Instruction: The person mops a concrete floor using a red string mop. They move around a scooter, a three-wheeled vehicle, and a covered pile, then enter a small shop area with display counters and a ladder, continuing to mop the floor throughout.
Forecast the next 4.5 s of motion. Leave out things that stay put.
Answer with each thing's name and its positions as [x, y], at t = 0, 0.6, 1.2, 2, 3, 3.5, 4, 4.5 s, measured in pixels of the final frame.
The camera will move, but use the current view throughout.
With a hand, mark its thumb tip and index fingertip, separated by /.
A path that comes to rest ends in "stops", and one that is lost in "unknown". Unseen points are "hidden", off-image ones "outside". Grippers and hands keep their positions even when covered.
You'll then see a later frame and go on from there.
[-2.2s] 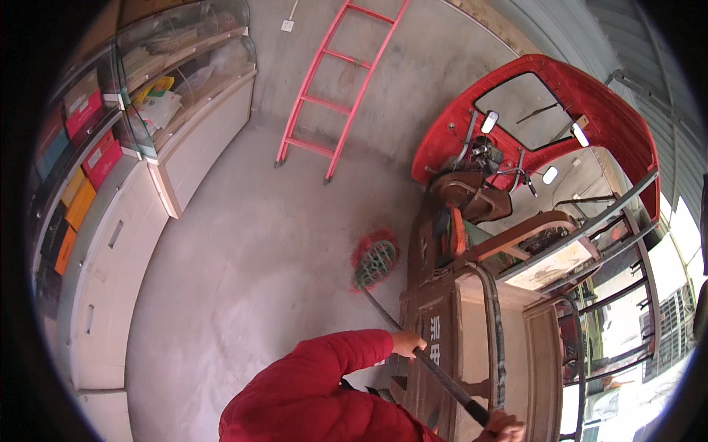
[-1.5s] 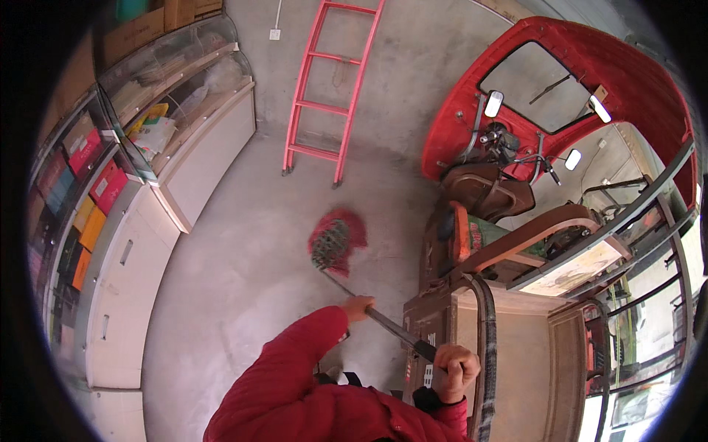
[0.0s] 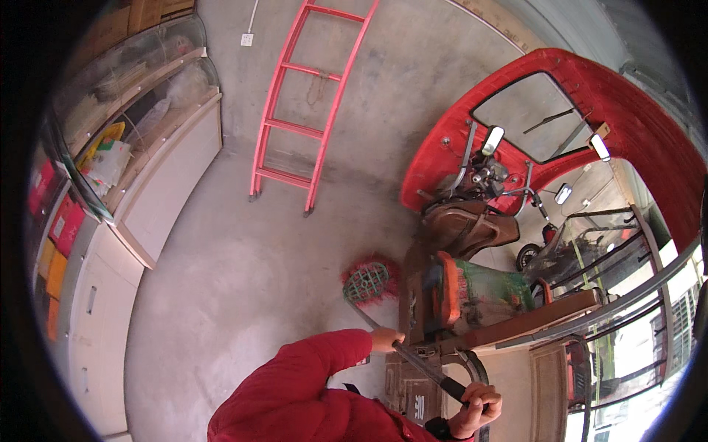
red string mop with grey handle: [367, 283] [349, 217] [327, 173] [277, 247] [257, 168] [251, 219] [225, 288] [241, 279]
left hand: [397, 349]/[396, 342] [407, 295]/[406, 290] [372, 232]/[371, 228] [365, 313]/[361, 306] [310, 201]/[308, 197] [341, 259]/[338, 256] [350, 306]/[344, 302] [355, 296]/[351, 292]
right hand: [478, 397]/[478, 402] [531, 315]/[525, 320] [415, 193]/[417, 201] [529, 253]/[521, 260] [335, 163]/[337, 168] [455, 179]/[457, 175] [521, 211]/[519, 214] [511, 215]/[506, 221]

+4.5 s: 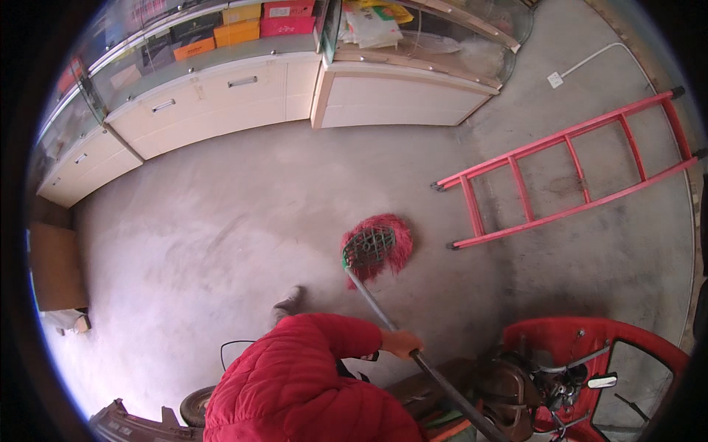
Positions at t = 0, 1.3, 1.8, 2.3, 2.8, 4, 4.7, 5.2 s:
red string mop with grey handle: [372, 246] [190, 175] [415, 153] [438, 146] [465, 101] [500, 110] [499, 105] [472, 96]
left hand: [411, 358]/[413, 352] [305, 274]/[305, 268] [437, 276]/[438, 269] [452, 253]/[451, 245] [496, 209]/[497, 205] [505, 187]/[508, 186] [493, 159]/[495, 157] [479, 172]/[480, 168]
right hand: outside [530, 300]/[519, 309] [585, 378]/[572, 381] [607, 285]/[599, 291] [643, 223]/[633, 227] [613, 179]/[606, 187] [580, 143]/[580, 151] [582, 152]/[582, 160]

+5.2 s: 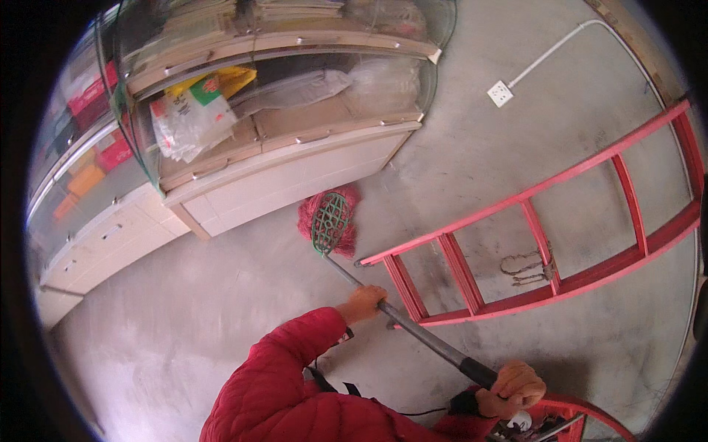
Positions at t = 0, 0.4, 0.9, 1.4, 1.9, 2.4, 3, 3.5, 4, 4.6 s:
red string mop with grey handle: [330, 221] [328, 240] [287, 314] [312, 313] [151, 343] [105, 393] [145, 415] hidden hidden hidden
left hand: [378, 306]/[380, 300] [377, 318]/[377, 312] [386, 376]/[387, 365] [401, 371]/[401, 362] [287, 371]/[283, 366] [190, 373]/[187, 371] [259, 390]/[253, 384] [171, 406]/[167, 403] [147, 419]/[145, 418] [176, 406]/[172, 403]
right hand: [515, 392]/[516, 393] [523, 406]/[519, 406] [559, 422]/[547, 425] outside outside outside outside unknown

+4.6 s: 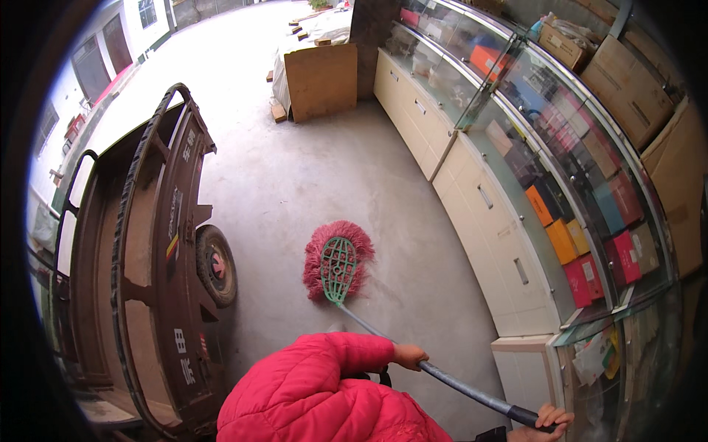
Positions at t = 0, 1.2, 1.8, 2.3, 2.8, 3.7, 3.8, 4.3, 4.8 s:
red string mop with grey handle: [337, 264] [436, 193] [486, 261] [446, 200] [354, 149] [414, 166] [417, 160] [368, 127] [320, 101]
left hand: [418, 369]/[418, 364] [453, 330]/[459, 326] [476, 365]/[481, 362] [456, 290]/[457, 287] [407, 240]/[406, 235] [458, 262]/[460, 258] [459, 251]/[460, 247] [413, 202]/[411, 200] [394, 171]/[392, 167]
right hand: [566, 422]/[556, 421] [586, 424]/[575, 423] outside [573, 314]/[569, 318] [523, 240]/[524, 247] [579, 251]/[573, 261] [580, 237]/[575, 247] [514, 164]/[517, 169] [494, 119]/[497, 123]

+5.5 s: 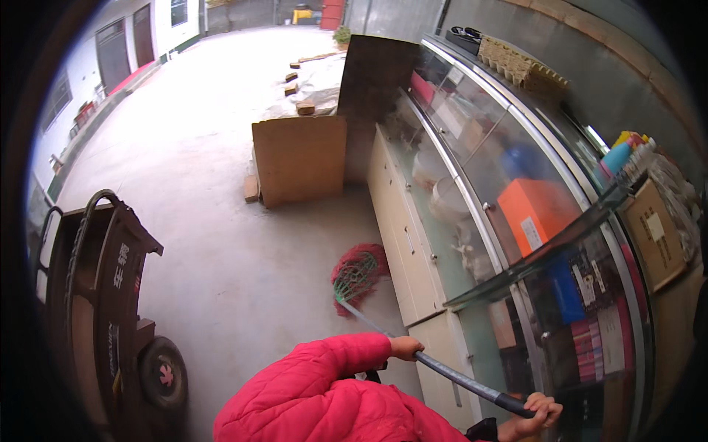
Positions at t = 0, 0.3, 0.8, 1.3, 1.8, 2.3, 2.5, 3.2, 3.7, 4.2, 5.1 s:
red string mop with grey handle: [356, 276] [324, 252] [331, 222] [240, 212] [193, 211] [220, 249] [203, 236] [186, 141] [208, 161] [190, 136] [200, 131]
left hand: [413, 361]/[414, 357] [388, 327]/[387, 323] [410, 302]/[409, 298] [334, 260]/[335, 256] [294, 235]/[291, 233] [308, 243]/[303, 243] [299, 224]/[297, 223] [256, 167]/[255, 165] [290, 165]/[287, 165] [253, 149]/[254, 147] [272, 137]/[272, 135]
right hand: [542, 411]/[538, 415] [515, 344]/[517, 348] [541, 320]/[541, 323] [424, 201]/[430, 206] [386, 142]/[389, 145] [347, 127]/[350, 132] [340, 109]/[341, 117] [292, 93]/[293, 98] [324, 67]/[323, 75] [264, 77]/[266, 82] [295, 49]/[293, 57]

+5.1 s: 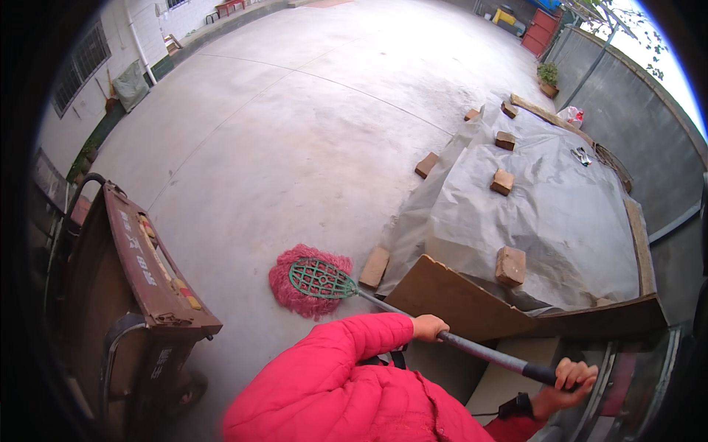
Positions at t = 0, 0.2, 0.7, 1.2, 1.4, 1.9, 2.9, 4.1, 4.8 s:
red string mop with grey handle: [317, 280] [328, 239] [328, 118] [239, 165] [221, 210] [227, 175] [250, 113] [264, 73] [242, 99]
left hand: [439, 340]/[441, 334] [438, 324]/[440, 319] [384, 209]/[385, 208] [330, 238]/[327, 232] [311, 250]/[308, 245] [335, 225]/[335, 223] [316, 181]/[315, 177] [321, 125]/[322, 124] [297, 145]/[294, 143]
right hand: [595, 378]/[579, 382] [575, 380]/[558, 386] [424, 229]/[423, 243] [442, 207]/[431, 223] [373, 183]/[374, 198] [409, 129]/[403, 149] [378, 96]/[371, 112] [319, 54]/[321, 65] [330, 56]/[329, 59]

